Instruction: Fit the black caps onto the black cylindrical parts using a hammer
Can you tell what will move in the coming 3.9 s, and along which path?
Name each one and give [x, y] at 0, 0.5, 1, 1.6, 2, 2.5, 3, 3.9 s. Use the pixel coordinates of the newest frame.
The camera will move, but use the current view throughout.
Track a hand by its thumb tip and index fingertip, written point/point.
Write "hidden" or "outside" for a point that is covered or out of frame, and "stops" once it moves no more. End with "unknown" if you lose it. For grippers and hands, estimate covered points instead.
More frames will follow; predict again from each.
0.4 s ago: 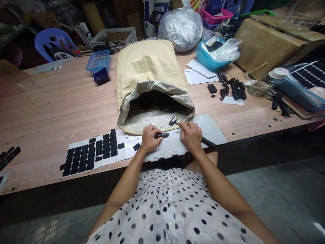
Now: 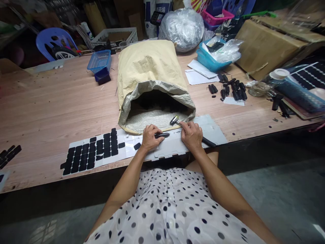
small hammer with black handle: [194, 134] [195, 137] [192, 141] [192, 141] [187, 147] [185, 149] [193, 144] [197, 128]
black cylindrical part: [162, 136] [163, 134] [163, 133] [163, 134] [163, 134] [164, 134] [164, 134] [176, 163]
left hand: [162, 137]/[162, 134] [164, 135]/[164, 133] [164, 135]/[164, 132] [164, 135]/[164, 132] [165, 136]/[164, 133] [165, 136]/[164, 135] [164, 136]/[164, 135] [177, 164]/[176, 162]
right hand: [183, 128]/[179, 123] [187, 126]/[182, 122] [180, 134]/[179, 132] [185, 135]/[180, 128] [179, 140]/[173, 132] [175, 142]/[167, 135] [182, 135]/[176, 128] [185, 123]/[182, 118]

